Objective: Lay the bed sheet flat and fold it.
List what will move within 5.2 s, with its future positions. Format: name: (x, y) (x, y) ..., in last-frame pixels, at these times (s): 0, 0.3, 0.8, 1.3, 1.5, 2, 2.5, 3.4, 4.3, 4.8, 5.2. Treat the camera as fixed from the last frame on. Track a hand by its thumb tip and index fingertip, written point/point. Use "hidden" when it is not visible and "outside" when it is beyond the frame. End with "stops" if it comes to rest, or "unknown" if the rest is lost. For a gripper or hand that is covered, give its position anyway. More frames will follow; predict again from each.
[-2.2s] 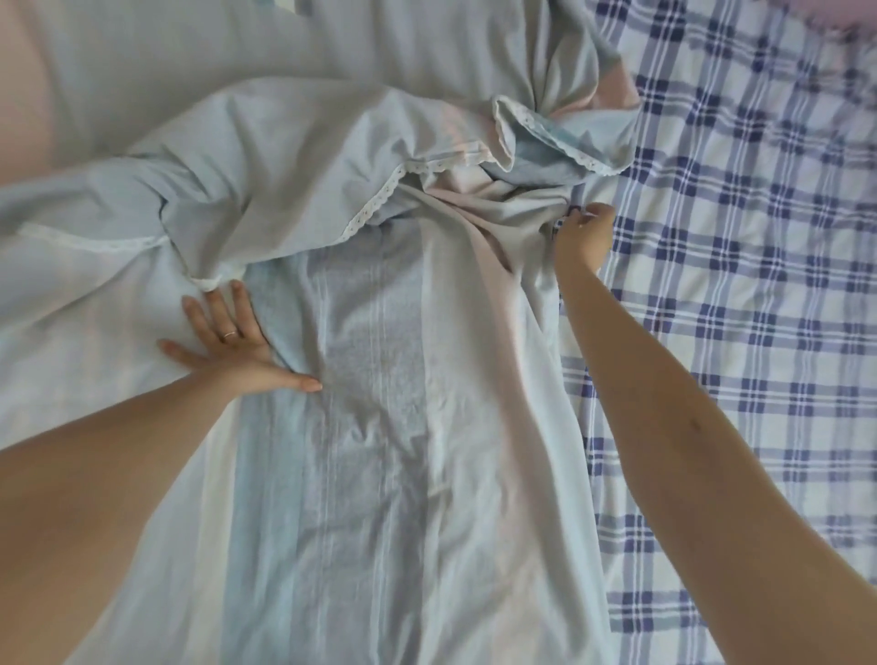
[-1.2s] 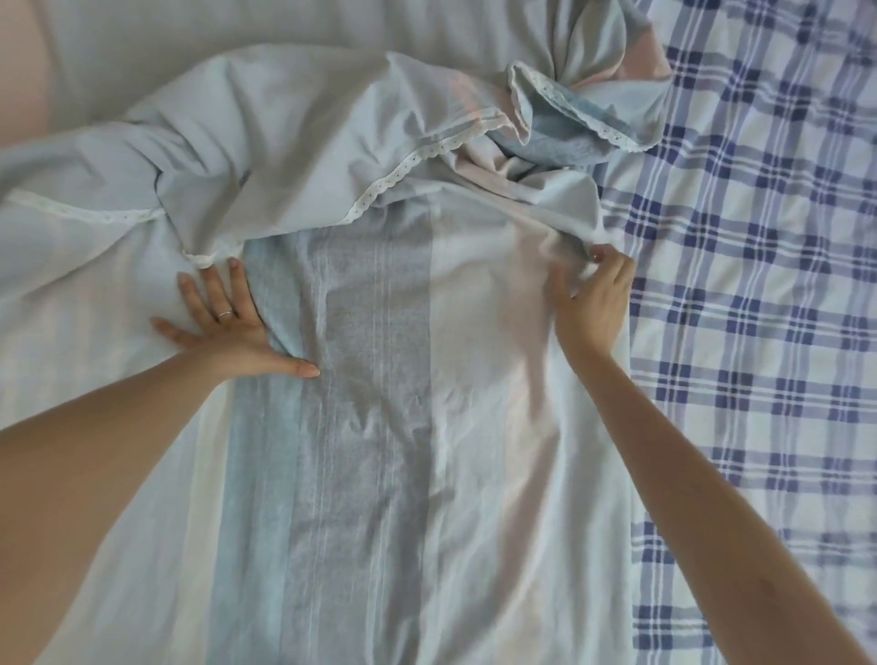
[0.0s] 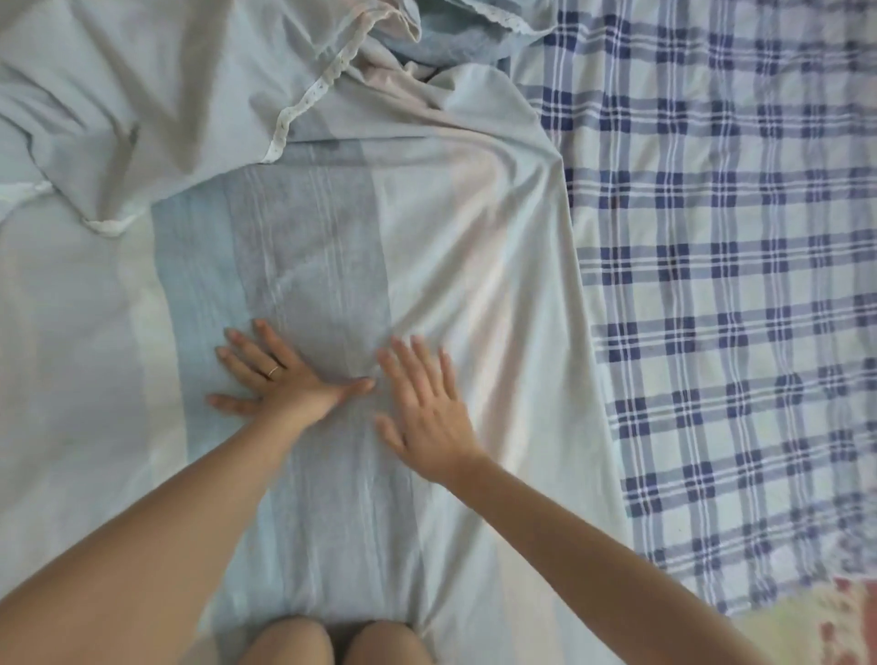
pale grey-blue striped bed sheet with lace trim: (302, 295) (317, 305) (343, 339) (340, 318) (373, 362) (411, 368) (469, 327) (419, 318) (452, 306) (467, 321) (456, 368)
left hand: (391, 385)/(251, 322) (389, 405)/(260, 327) (390, 405)/(266, 329) (437, 363)/(414, 316) (515, 305)/(568, 268) (574, 254)/(577, 248) (614, 288)/(590, 270) (551, 220)/(554, 214) (604, 194)/(587, 186) (600, 220)/(589, 220) (553, 314)/(563, 280)
right hand: (378, 409)/(383, 356) (613, 322)/(642, 295) (562, 432)/(596, 394) (580, 386)/(588, 394) (583, 385)/(591, 398) (667, 339)/(687, 336) (661, 349)/(683, 342) (662, 346)/(684, 339) (661, 343)/(684, 336) stops

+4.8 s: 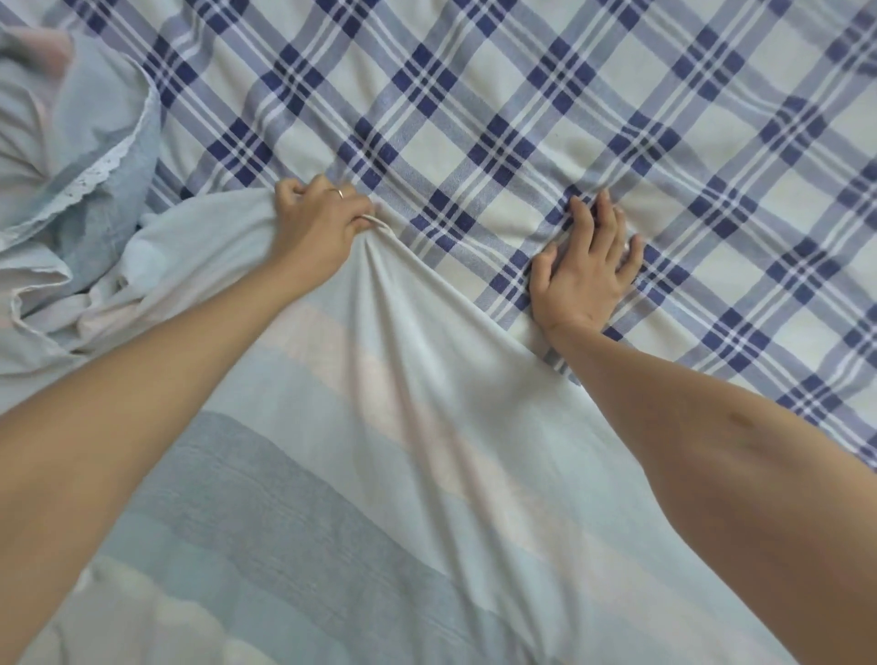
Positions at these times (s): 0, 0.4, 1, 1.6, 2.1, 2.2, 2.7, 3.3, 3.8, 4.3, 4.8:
pale grey-blue striped bed sheet with lace trim: (322, 459) (335, 524) (301, 533) (117, 607) outside outside outside outside outside outside outside
left hand: (369, 209)/(367, 213) (392, 370)/(370, 334) (252, 505)/(206, 474) outside outside outside outside outside outside outside outside
right hand: (554, 247)/(579, 205) (550, 244)/(571, 202) (439, 560)/(396, 545) (195, 629)/(156, 618) (34, 540)/outside (24, 538)/outside (15, 544)/outside (7, 537)/outside outside outside outside

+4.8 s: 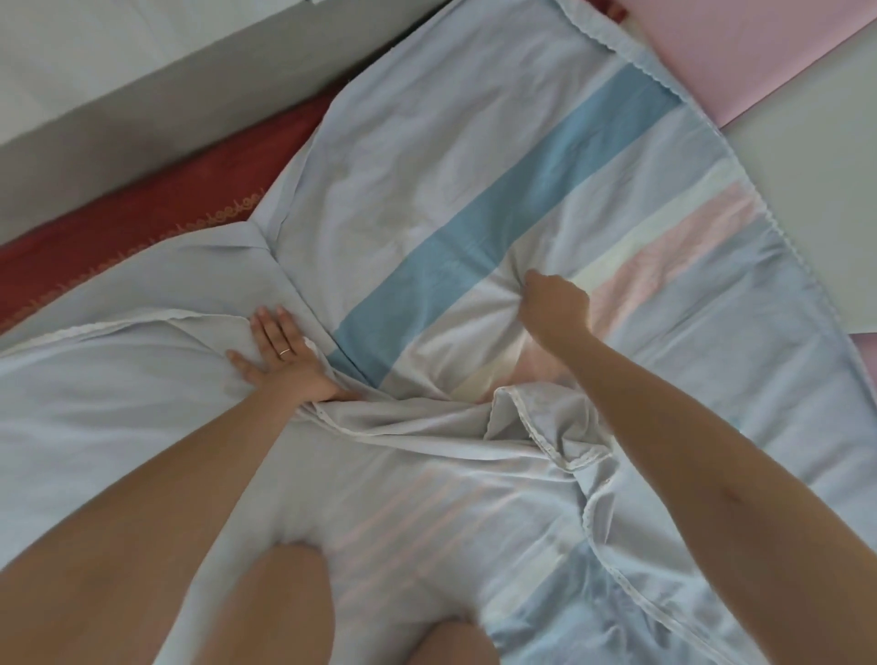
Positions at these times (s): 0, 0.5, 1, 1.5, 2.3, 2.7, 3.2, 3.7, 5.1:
pale grey-blue striped bed sheet with lace trim: (438, 404) (443, 400) (431, 403) (393, 381) (348, 396) (299, 431) (251, 449) (277, 400) (193, 452)
left hand: (367, 391)/(265, 306) (368, 383)/(266, 305) (341, 368)/(214, 305) (335, 368)/(196, 302) (330, 357)/(194, 301) (320, 347)/(211, 296) (88, 347)/(74, 309) (27, 305)/(41, 310) (99, 423)/outside
right hand: (545, 294)/(535, 293) (581, 271)/(590, 278) (455, 250)/(476, 179) (419, 127)/(421, 115) (259, 156)/(260, 118) (345, 383)/(356, 364) (303, 372)/(308, 348) (340, 205)/(342, 212) (162, 373)/(103, 343)

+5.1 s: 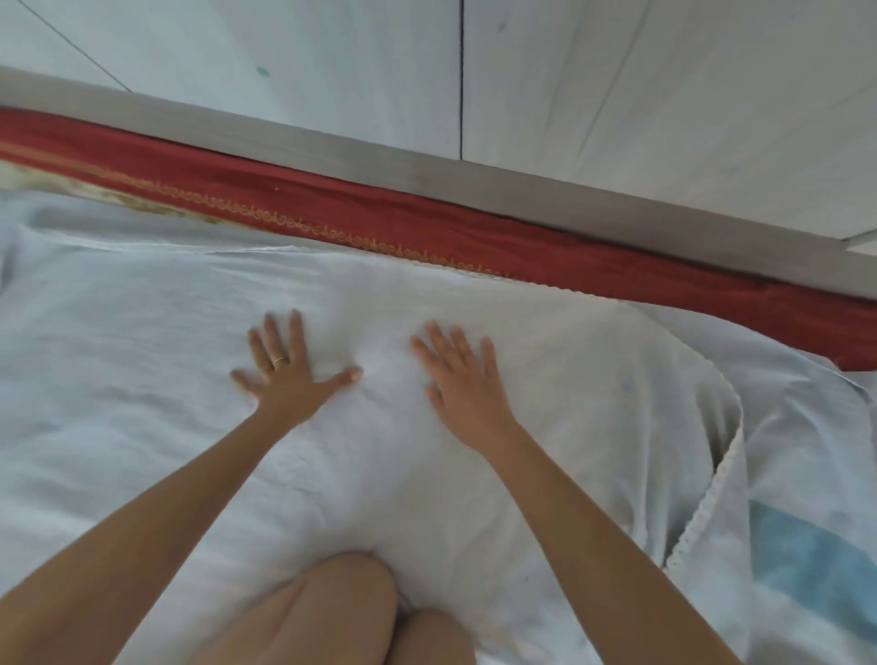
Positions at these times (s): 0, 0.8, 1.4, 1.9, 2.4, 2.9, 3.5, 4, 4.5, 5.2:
pale grey-blue striped bed sheet with lace trim: (397, 452) (225, 417) (138, 402) (126, 408) (278, 453) (518, 532) (627, 607) (723, 628) (675, 576) (563, 572)
left hand: (360, 366)/(290, 311) (155, 275)/(125, 246) (55, 297)/(18, 295) (54, 305)/outside (209, 339)/(165, 304) (499, 463)/(499, 373) (633, 555)/(570, 406) (645, 551)/(585, 404) (631, 530)/(574, 398) (488, 588)/(515, 468)
right hand: (431, 383)/(420, 329) (278, 364)/(311, 271) (228, 341)/(313, 252) (222, 344)/(303, 255) (293, 350)/(309, 295) (657, 465)/(664, 434) (793, 626)/(780, 618) outside (599, 564)/(640, 540) (601, 571)/(644, 555)

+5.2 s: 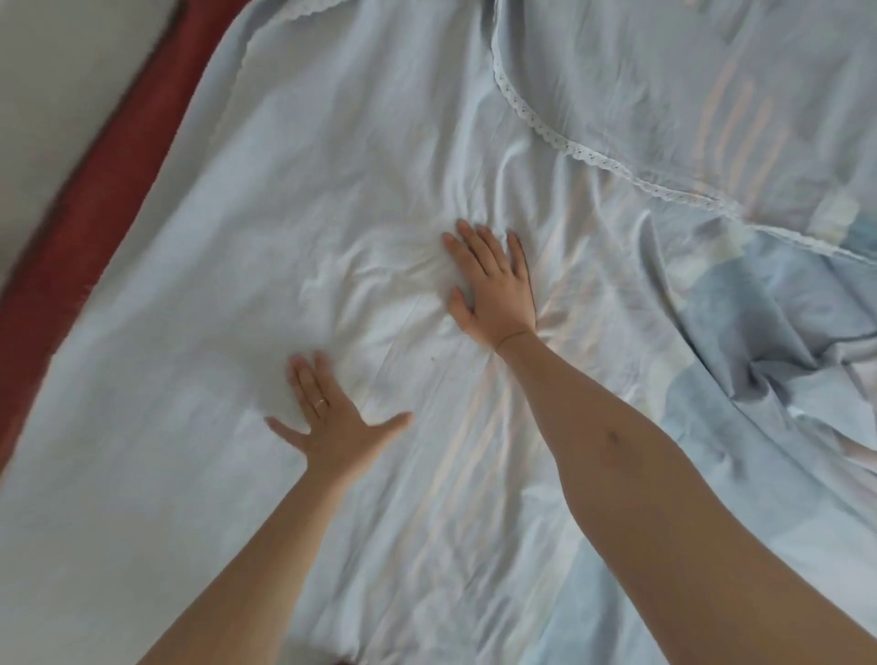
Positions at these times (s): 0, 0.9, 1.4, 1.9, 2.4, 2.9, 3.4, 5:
pale grey-blue striped bed sheet with lace trim: (438, 329) (508, 553) (608, 660) outside outside outside outside outside
left hand: (420, 415)/(313, 349) (402, 576)/(373, 532) outside/(531, 658) outside outside outside outside outside
right hand: (457, 287)/(455, 238) (643, 648)/(680, 619) (664, 656)/(709, 636) outside outside outside outside outside

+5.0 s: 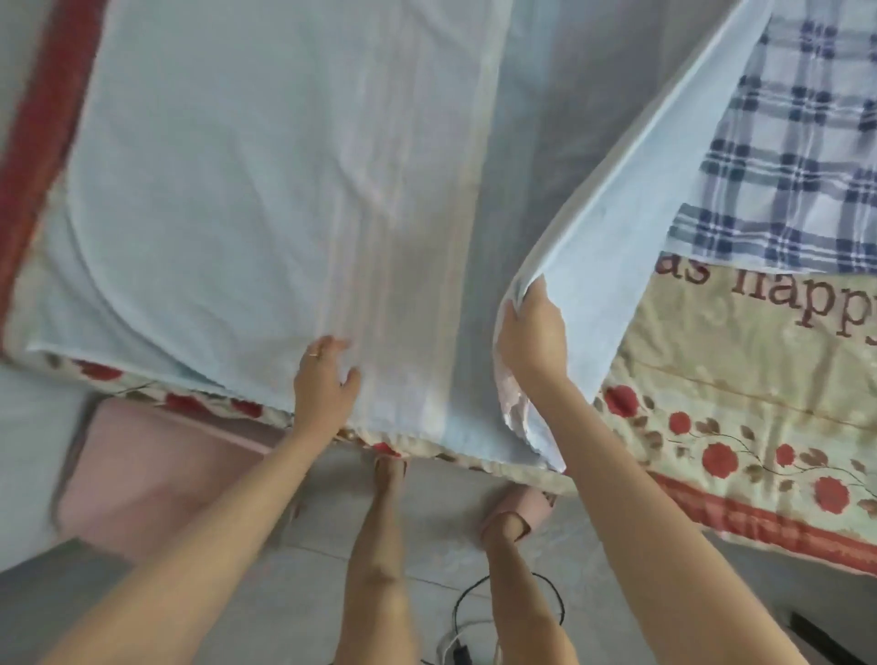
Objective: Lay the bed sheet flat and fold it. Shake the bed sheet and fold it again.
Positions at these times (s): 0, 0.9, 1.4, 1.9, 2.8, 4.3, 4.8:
pale grey-blue striped bed sheet with lace trim: (391, 206) (296, 203) (279, 196) (354, 148) hidden outside outside
left hand: (350, 370)/(346, 347) (70, 270)/outside (34, 263)/(30, 245) (178, 267)/(165, 258) unknown

